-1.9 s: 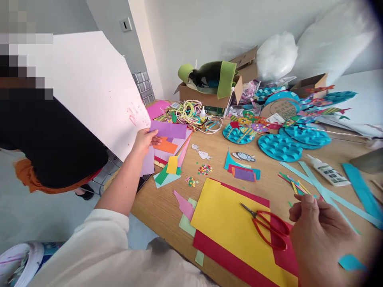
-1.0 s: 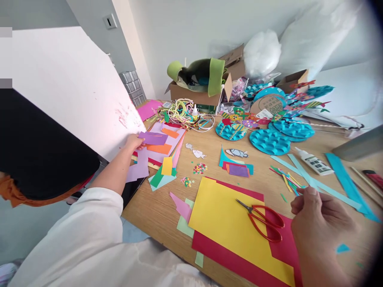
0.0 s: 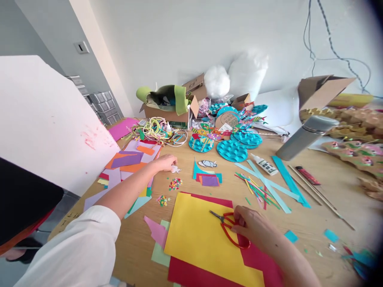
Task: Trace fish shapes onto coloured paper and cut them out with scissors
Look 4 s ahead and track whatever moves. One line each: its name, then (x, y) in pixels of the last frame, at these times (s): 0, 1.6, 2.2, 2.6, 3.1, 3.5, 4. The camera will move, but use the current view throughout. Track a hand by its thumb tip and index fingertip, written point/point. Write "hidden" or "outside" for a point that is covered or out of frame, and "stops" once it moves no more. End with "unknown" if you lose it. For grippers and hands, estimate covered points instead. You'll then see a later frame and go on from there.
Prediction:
red-handled scissors: (230, 226) (232, 206) (265, 200) (248, 205) (250, 206) (263, 200) (268, 198)
white paper fish template: (175, 169) (175, 169) (196, 187) (222, 207) (224, 207) (215, 207) (225, 221)
left hand: (172, 171)/(175, 166) (177, 166)/(177, 163) (194, 182)/(193, 177) (220, 199)/(222, 194) (216, 194)/(218, 186) (206, 195)/(210, 188) (214, 209)/(219, 206)
right hand: (238, 228)/(241, 226) (233, 206)/(239, 210) (248, 196)/(252, 195) (229, 211)/(240, 205) (231, 209)/(241, 205) (243, 197)/(252, 198) (251, 192)/(258, 196)

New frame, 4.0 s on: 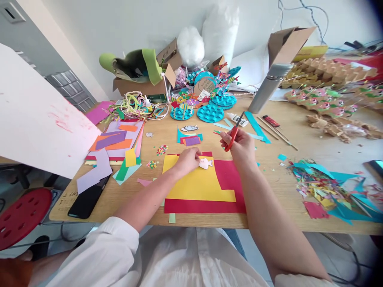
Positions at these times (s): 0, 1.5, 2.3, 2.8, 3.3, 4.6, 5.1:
red-handled scissors: (233, 134) (218, 144) stops
pen with black tip: hidden (249, 183) (249, 183) (249, 183) (249, 183) (249, 183) (245, 163)
left hand: (197, 160)/(201, 157) (209, 178)/(206, 166) stops
right hand: (219, 132)/(227, 136) (218, 147)/(215, 150) (217, 152)/(214, 157) (217, 156)/(211, 160) (218, 156)/(210, 162) (238, 140)/(238, 141) (244, 159)/(249, 165)

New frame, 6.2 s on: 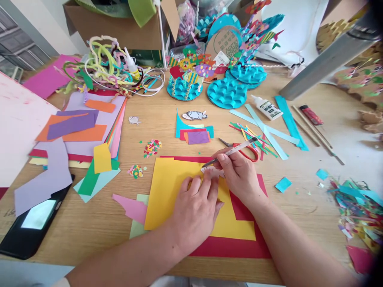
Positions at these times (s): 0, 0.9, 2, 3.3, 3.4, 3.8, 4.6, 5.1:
pen with black tip: (230, 151) (226, 153) (231, 151) (232, 152) (232, 152) (234, 151) (242, 154) (250, 153)
right hand: (218, 154)/(215, 162) (215, 156)/(212, 162) (215, 156)/(217, 160) (215, 156)/(217, 160) (217, 156)/(218, 159) (219, 156)/(220, 159) (221, 159)/(221, 163) (228, 159)/(226, 162)

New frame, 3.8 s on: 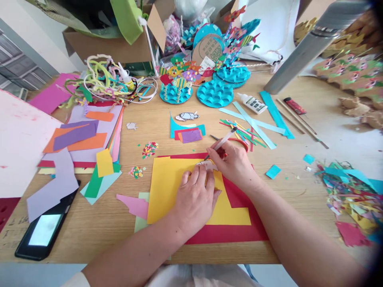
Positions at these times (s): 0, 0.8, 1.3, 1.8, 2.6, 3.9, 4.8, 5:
pen with black tip: (220, 143) (226, 146) (232, 144) (236, 142) (236, 146) (235, 147) (238, 145) (239, 144)
left hand: (217, 189)/(212, 170) (219, 188)/(214, 171) (219, 187)/(213, 171) (219, 187)/(215, 171) (220, 185)/(218, 167) (221, 185)/(218, 169) (223, 183)/(219, 168) (223, 183)/(219, 168)
right hand: (210, 150)/(211, 154) (213, 153)/(213, 157) (219, 152)/(218, 156) (220, 153)/(220, 155) (222, 154)/(223, 157) (223, 158)/(224, 161) (225, 157)/(227, 159) (225, 156)/(228, 159)

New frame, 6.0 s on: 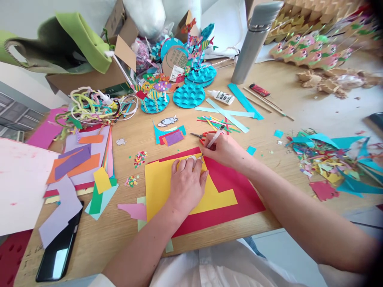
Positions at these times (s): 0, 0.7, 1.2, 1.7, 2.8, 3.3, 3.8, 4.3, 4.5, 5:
pen with black tip: (214, 138) (225, 148) (226, 150) (225, 152) (226, 158) (227, 158) (227, 158) (228, 157) (228, 157) (231, 159)
right hand: (205, 150)/(208, 151) (205, 153)/(210, 155) (206, 153)/(211, 156) (205, 154)/(212, 157) (206, 157)/(213, 161) (205, 158)/(213, 162) (206, 157)/(213, 162) (208, 158)/(214, 162) (209, 158)/(215, 163) (206, 153)/(210, 156)

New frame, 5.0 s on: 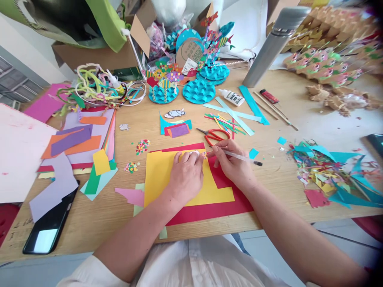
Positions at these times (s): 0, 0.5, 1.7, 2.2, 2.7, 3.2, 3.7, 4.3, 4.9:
pen with black tip: (237, 156) (223, 163) (225, 175) (211, 173) (210, 172) (213, 173) (215, 175) (218, 175) (222, 175)
left hand: (201, 167)/(205, 156) (200, 167)/(205, 157) (180, 160)/(195, 144) (181, 159)/(195, 145) (181, 159)/(195, 147) (181, 159)/(195, 149) (188, 157)/(196, 152) (193, 155)/(196, 155) (195, 156)/(196, 157)
right hand: (213, 148)/(215, 151) (211, 151)/(211, 156) (205, 167)/(207, 169) (199, 169)/(197, 167) (198, 168)/(196, 166) (200, 169)/(199, 168) (202, 169)/(202, 169) (205, 170)/(204, 170) (209, 170)/(209, 170)

